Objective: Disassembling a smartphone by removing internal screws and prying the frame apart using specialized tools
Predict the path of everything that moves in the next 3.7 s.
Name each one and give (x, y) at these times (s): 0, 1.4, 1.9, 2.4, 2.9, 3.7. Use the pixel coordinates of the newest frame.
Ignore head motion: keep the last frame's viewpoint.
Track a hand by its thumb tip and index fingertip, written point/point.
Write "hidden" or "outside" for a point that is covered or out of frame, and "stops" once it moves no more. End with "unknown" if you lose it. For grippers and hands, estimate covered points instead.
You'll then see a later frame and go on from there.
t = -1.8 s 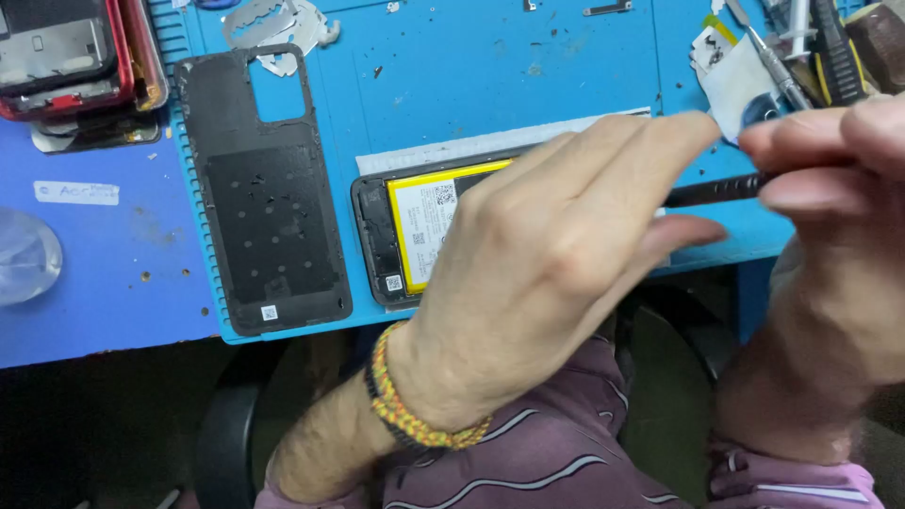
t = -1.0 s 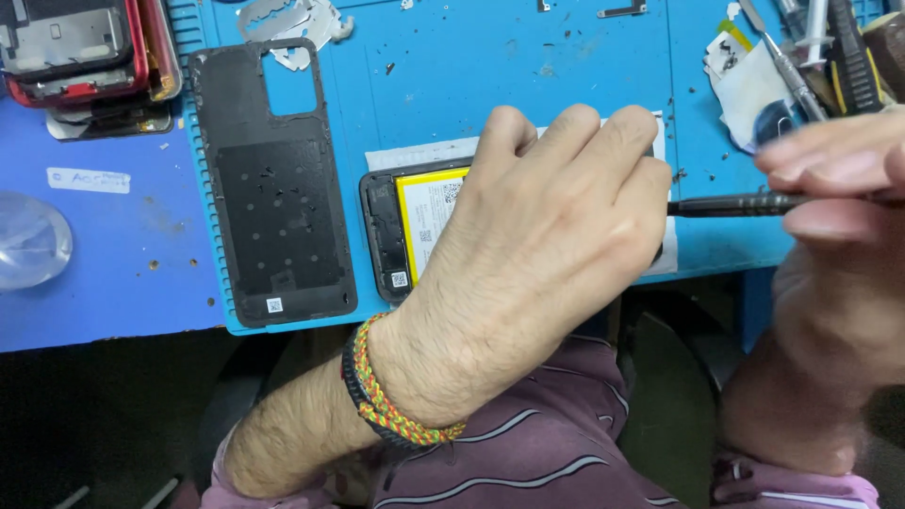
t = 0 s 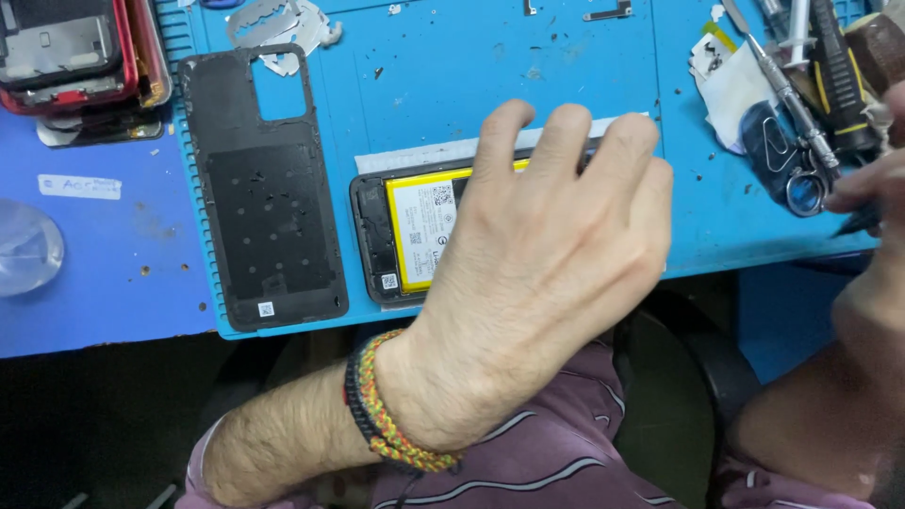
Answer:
slim black precision screwdriver: (865, 218) (677, 144) stops
brown-handled screwdriver with orange collar: (880, 51) (851, 177) (790, 179) (766, 174) (765, 178) (768, 168)
opened smartphone with yellow-edged battery: (488, 223) (502, 214) stops
left hand: (614, 162)/(615, 214) (570, 270)/(518, 185) (578, 271)/(524, 182) (617, 257)/(568, 176) (616, 251)/(572, 179) (616, 248)/(572, 179)
right hand: (881, 186)/(830, 171) (843, 193)/(833, 124) (754, 196)/(804, 139) (701, 198)/(768, 138) (692, 194)/(760, 141) (709, 186)/(771, 132)

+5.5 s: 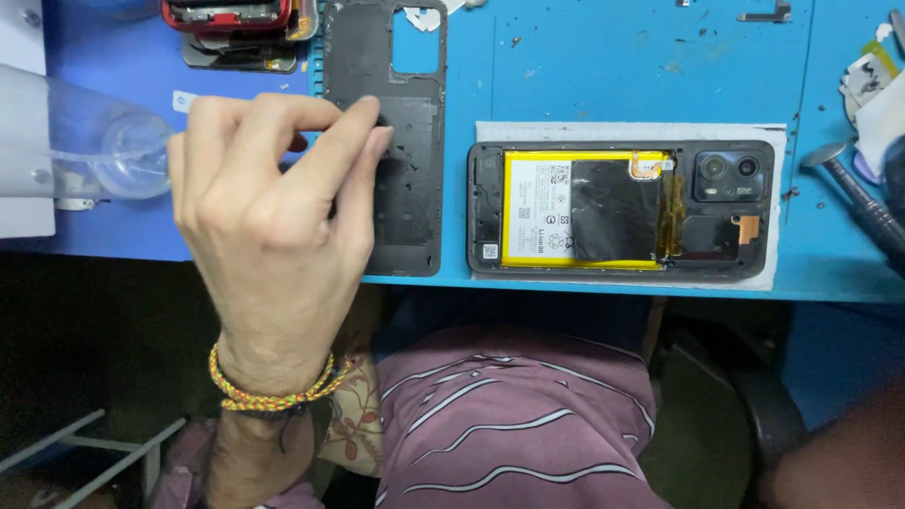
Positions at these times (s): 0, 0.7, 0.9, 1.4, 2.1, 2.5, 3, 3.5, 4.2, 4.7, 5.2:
slim black precision screwdriver: (868, 209) (868, 209) (868, 209) outside outside outside outside outside outside outside outside
opened smartphone with yellow-edged battery: (619, 209) (622, 202) (623, 199) (620, 200) (622, 197) (624, 199) (618, 210) (618, 210) (618, 210) (637, 200) (637, 199)
left hand: (379, 117)/(373, 109) (724, 287)/(696, 159) (724, 281)/(698, 156) (723, 281)/(696, 156) (722, 282)/(697, 155) (697, 290)/(717, 158) outside/(888, 244) outside outside/(900, 240) (742, 275)/(731, 185) (729, 276)/(723, 186)

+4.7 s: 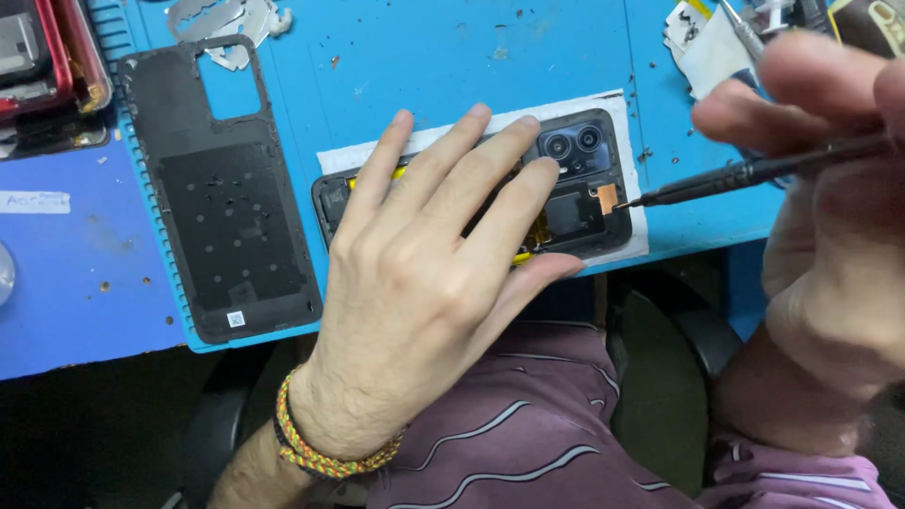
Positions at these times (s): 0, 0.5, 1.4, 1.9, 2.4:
slim black precision screwdriver: (764, 171) (752, 186) (735, 238) (735, 251) (740, 246)
left hand: (583, 255)/(544, 171) (576, 257)/(540, 172) (574, 263)/(548, 168) (720, 266)/(684, 239) (724, 265)/(681, 237)
right hand: (866, 167)/(877, 78) (860, 164)/(789, 117) (821, 247)/(816, 137) (789, 322)/(825, 242) (791, 288)/(817, 216)

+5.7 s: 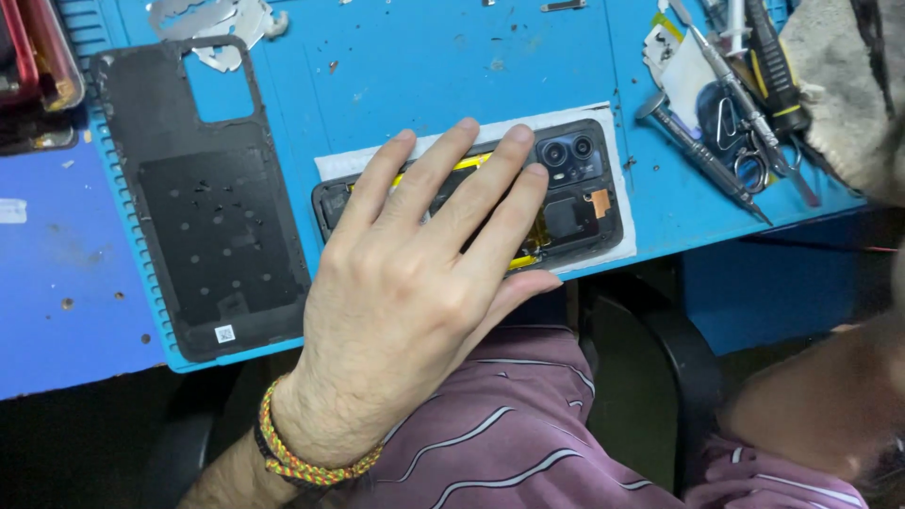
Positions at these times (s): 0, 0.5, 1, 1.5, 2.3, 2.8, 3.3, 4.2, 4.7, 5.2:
brown-handled screwdriver with orange collar: hidden (761, 206) (769, 190) (753, 204) (753, 203) (762, 201) (752, 191) (758, 195) (762, 162) (763, 143)
left hand: (557, 271)/(533, 173) (559, 262)/(536, 165) (560, 258)/(538, 167) (565, 258)/(539, 166) (562, 258)/(536, 167) (563, 258)/(539, 166) (563, 260)/(538, 165) (588, 255)/(550, 166) (306, 183)/(294, 215) (219, 175)/(189, 171)
right hand: (828, 96)/(852, 98) (764, 215)/(773, 170) (769, 206)/(782, 150) (727, 217)/(752, 170) (735, 215)/(752, 167) (755, 208)/(767, 160) (731, 205)/(759, 157) (757, 215)/(775, 159) unknown

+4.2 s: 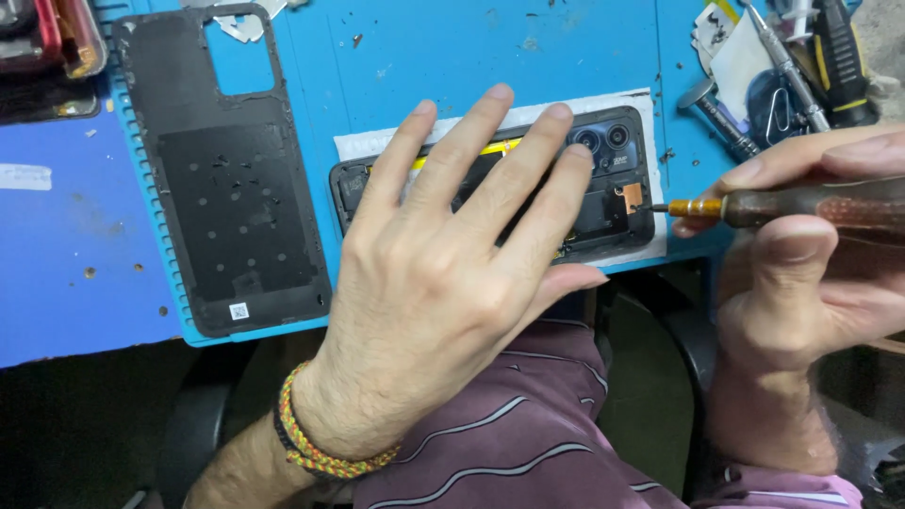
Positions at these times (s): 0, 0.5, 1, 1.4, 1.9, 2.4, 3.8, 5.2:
slim black precision screwdriver: (727, 124) (727, 124) (727, 124) (727, 124) (727, 124) (727, 124) (805, 167) hidden
brown-handled screwdriver with orange collar: (806, 206) (810, 168) (812, 145) (829, 152) (857, 92) (892, 18) stops
opened smartphone with yellow-edged battery: (491, 194) (488, 204) (488, 204) (495, 199) (491, 208) (490, 209) (495, 211) (484, 212)
left hand: (609, 259)/(575, 163) (315, 170)/(301, 204) (228, 158)/(197, 153) (616, 269)/(554, 123) (612, 282)/(570, 129) (611, 282)/(570, 134) (616, 279)/(571, 132) (664, 198)/(783, 160)

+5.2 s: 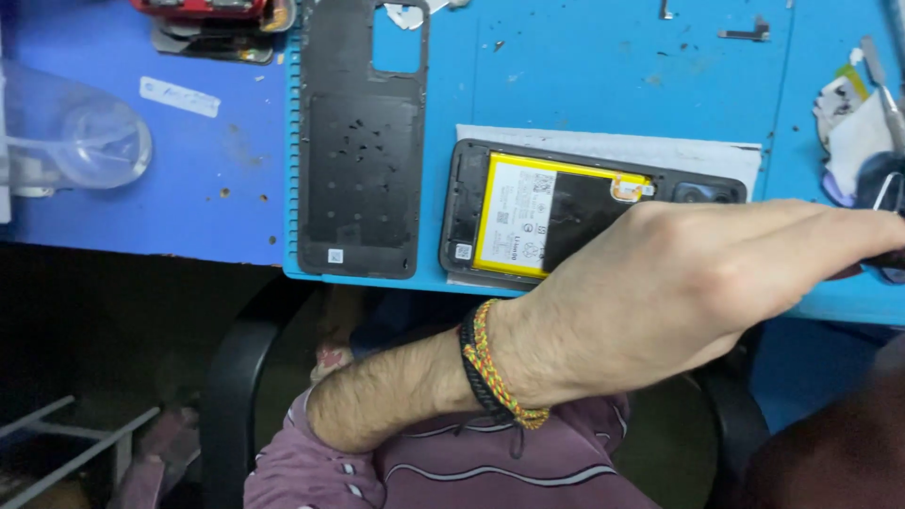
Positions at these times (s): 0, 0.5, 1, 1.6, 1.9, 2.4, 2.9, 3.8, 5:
slim black precision screwdriver: hidden hidden hidden outside outside outside (900, 265) outside outside
left hand: (758, 248)/(896, 235) (813, 273)/(900, 217) (794, 256)/(876, 237) (726, 332)/(697, 199) (705, 326)/(687, 200) (698, 323)/(685, 200) (696, 323)/(687, 198) (714, 316)/(695, 193) (765, 292)/(717, 187)

